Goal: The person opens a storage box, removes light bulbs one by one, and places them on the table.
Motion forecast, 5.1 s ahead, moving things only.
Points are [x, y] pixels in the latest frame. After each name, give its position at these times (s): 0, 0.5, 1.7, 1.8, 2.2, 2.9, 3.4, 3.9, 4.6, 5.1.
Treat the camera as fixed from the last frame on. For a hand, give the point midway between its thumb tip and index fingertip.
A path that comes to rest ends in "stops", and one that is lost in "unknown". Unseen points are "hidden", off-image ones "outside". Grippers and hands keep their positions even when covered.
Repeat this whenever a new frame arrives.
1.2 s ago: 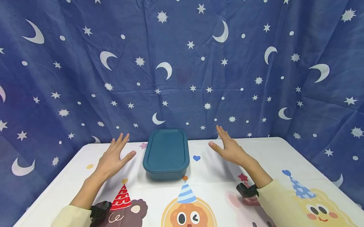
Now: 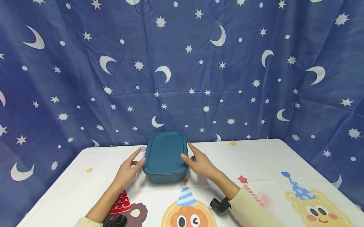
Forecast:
teal box lid: [166, 153] [166, 153] [165, 151] [165, 151] [166, 149] [155, 146] [142, 145] [129, 147] [117, 151] [111, 154]
left hand: [143, 152] [146, 156] [146, 153] [146, 153] [146, 152] [134, 148] [119, 147] [104, 148] [94, 152] [87, 155]
right hand: [185, 148] [184, 151] [184, 152] [183, 152] [184, 151] [173, 146] [161, 145] [149, 146] [136, 150] [130, 155]

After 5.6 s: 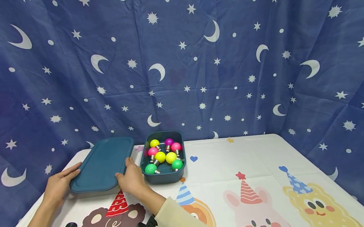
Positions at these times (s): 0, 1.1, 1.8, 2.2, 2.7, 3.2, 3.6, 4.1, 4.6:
teal box lid: [104, 164] [105, 172] stops
left hand: [80, 165] [84, 174] [85, 176] [85, 176] [85, 176] [85, 174] [85, 170] [93, 160] [103, 153]
right hand: [121, 164] [122, 174] [124, 176] [123, 176] [122, 176] [118, 174] [118, 167] [128, 158] [140, 153]

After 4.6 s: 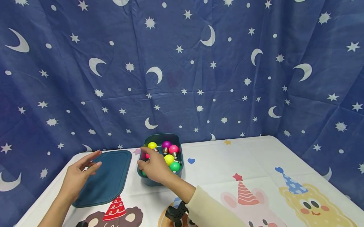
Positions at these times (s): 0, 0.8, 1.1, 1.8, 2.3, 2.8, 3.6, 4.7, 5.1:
yellow light bulb: [169, 160] [169, 160] [169, 160] [169, 160] [169, 160] [169, 160] [166, 161] [164, 153] [166, 148]
left hand: [100, 156] [125, 155] [132, 157] [142, 160] [145, 163] stops
right hand: [138, 155] [157, 148] [162, 145] [168, 150] [167, 156] [165, 158] [164, 161] [162, 152] [162, 147]

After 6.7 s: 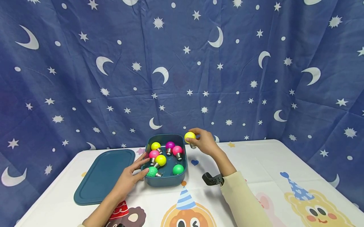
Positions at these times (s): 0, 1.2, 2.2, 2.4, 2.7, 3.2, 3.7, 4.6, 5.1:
yellow light bulb: [190, 138] [201, 149] stops
right hand: [187, 136] [199, 146] [200, 147] [200, 147] [200, 147] [202, 144] [192, 136] [159, 155] [153, 161]

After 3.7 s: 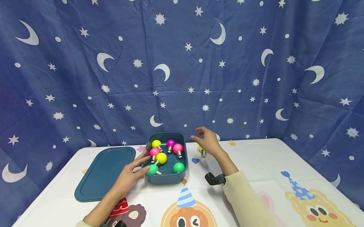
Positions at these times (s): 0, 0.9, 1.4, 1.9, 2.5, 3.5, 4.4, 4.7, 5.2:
yellow light bulb: [162, 158] [162, 158] [159, 160] [159, 154] [166, 145] [205, 136] [216, 148] stops
right hand: [193, 134] [159, 153] [154, 159] [156, 153] [163, 142] [203, 133] [212, 144] stops

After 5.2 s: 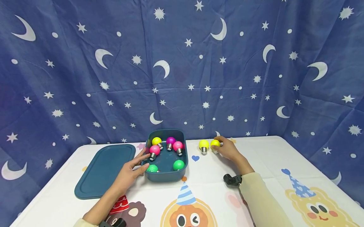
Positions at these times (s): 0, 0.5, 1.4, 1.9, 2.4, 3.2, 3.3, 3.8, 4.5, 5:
green light bulb: [179, 165] [179, 165] [179, 165] [179, 165] [179, 165] [179, 165] [179, 165] [175, 166] [166, 168] [164, 168]
right hand: [213, 142] [213, 142] [215, 133] [205, 129] [192, 133] [172, 150] [171, 152] [169, 155] [164, 158] [162, 162]

